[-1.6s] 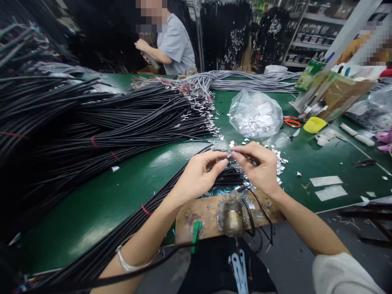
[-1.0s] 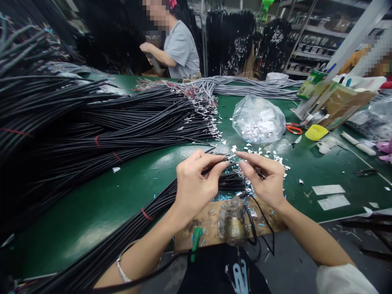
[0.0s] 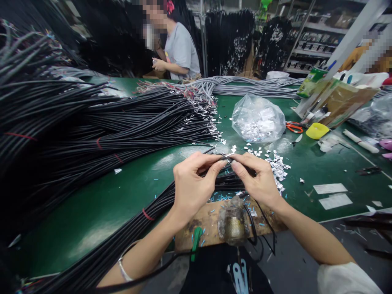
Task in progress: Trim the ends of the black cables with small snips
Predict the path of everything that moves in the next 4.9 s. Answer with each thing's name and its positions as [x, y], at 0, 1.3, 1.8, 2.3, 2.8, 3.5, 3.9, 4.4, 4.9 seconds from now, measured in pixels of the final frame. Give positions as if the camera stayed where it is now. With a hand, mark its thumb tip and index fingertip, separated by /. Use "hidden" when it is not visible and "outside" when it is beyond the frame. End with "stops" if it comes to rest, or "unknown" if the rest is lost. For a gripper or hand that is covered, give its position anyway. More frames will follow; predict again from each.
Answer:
small dark snips: [246, 167] [267, 162] [259, 161] [258, 160] [255, 158] [265, 167] [246, 165] [252, 170] [257, 173]
black cable with stripped end: [216, 163] [221, 172] [220, 167] [218, 167] [219, 167] [221, 167] [215, 164] [215, 165] [221, 170]
left hand: [224, 162]/[224, 159] [234, 163]/[226, 184] [230, 159]/[227, 177] [230, 160]/[229, 175] [230, 164]/[231, 166] [227, 164]/[230, 167] [224, 162]/[224, 161] [223, 160]/[224, 167] [232, 164]/[222, 186]
right hand: [232, 164]/[225, 157] [236, 162]/[246, 160] [232, 163]/[238, 156] [235, 162]/[232, 157] [236, 157]/[236, 167] [240, 160]/[238, 166] [234, 164]/[228, 155] [234, 163]/[227, 159] [237, 167]/[230, 163]

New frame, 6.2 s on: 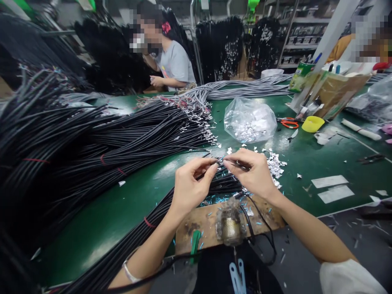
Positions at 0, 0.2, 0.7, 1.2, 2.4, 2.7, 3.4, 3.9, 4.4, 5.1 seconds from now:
small dark snips: [241, 166] [234, 163] [239, 166] [234, 162] [242, 170] [240, 157] [233, 155] [238, 173] [238, 173] [240, 171]
left hand: [217, 167]/[219, 163] [217, 168]/[218, 165] [219, 168]/[217, 164] [221, 168]/[219, 168] [222, 174]/[217, 177] [216, 172]/[215, 175] [208, 169]/[208, 173] [208, 171]/[208, 173] [209, 171]/[209, 172] [211, 165]/[212, 179]
right hand: [226, 164]/[222, 162] [220, 168]/[224, 156] [225, 163]/[225, 160] [222, 169]/[223, 155] [225, 166]/[222, 167] [222, 165]/[222, 167] [227, 163]/[219, 153] [221, 169]/[210, 166] [222, 168]/[211, 165] [225, 164]/[217, 163]

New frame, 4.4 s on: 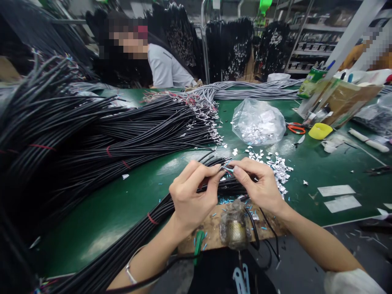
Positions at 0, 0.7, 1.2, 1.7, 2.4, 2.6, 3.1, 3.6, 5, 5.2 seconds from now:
small dark snips: [250, 176] [252, 174] [248, 159] [243, 182] [260, 167] [250, 181] [253, 172] [256, 176] [250, 178] [251, 178]
left hand: [220, 172]/[220, 172] [224, 165]/[223, 180] [228, 173]/[229, 173] [225, 165]/[224, 182] [226, 171]/[224, 175] [227, 172]/[225, 176] [228, 173]/[225, 178] [229, 174]/[224, 177] [210, 174]/[218, 174] [210, 174]/[219, 175]
right hand: [233, 170]/[222, 166] [237, 166]/[228, 164] [232, 168]/[233, 172] [233, 174]/[229, 177] [239, 162]/[236, 162] [241, 168]/[234, 160] [235, 168]/[233, 162] [239, 172]/[235, 169] [231, 173]/[221, 169] [233, 173]/[223, 168]

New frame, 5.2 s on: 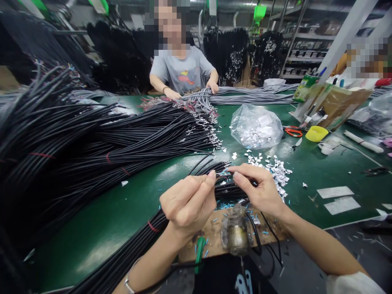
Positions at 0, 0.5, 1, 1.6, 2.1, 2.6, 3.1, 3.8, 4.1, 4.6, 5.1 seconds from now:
small dark snips: [251, 181] [249, 181] [251, 181] [253, 180] [255, 175] [253, 170] [253, 165] [265, 157] [255, 166] [255, 174] [245, 175]
black cable with stripped end: [216, 176] [216, 176] [217, 176] [219, 175] [218, 177] [222, 180] [224, 179] [222, 181] stops
left hand: [210, 179]/[219, 179] [211, 179]/[218, 180] [217, 179]/[217, 180] [219, 178]/[220, 176] [225, 177]/[226, 182] [229, 182]/[227, 184] [229, 180]/[228, 180] [231, 176]/[229, 192] [229, 176]/[228, 186] [230, 176]/[228, 182] [229, 177]/[226, 181]
right hand: [233, 177]/[223, 173] [232, 177]/[221, 174] [234, 177]/[224, 173] [236, 175]/[226, 171] [236, 176]/[234, 161] [234, 171]/[232, 170] [231, 175]/[236, 174] [256, 151]/[252, 156] [239, 164]/[236, 166] [237, 172]/[236, 173] [233, 175]/[232, 178]

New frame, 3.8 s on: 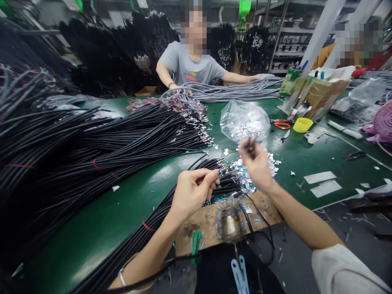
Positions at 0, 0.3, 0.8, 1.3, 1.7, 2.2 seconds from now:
small dark snips: [251, 149] [242, 158] [242, 166] [233, 167] [239, 171] [242, 157]
left hand: [219, 170]/[219, 184] [217, 169]/[217, 179] [218, 170]/[217, 175] [218, 171]/[216, 175] [218, 172]/[217, 176] [218, 173]/[217, 179]
right hand: [242, 143]/[239, 148] [227, 157]/[224, 160] [225, 165]/[224, 166] [222, 168]/[221, 171] [227, 171]/[222, 165] [223, 172]/[225, 174]

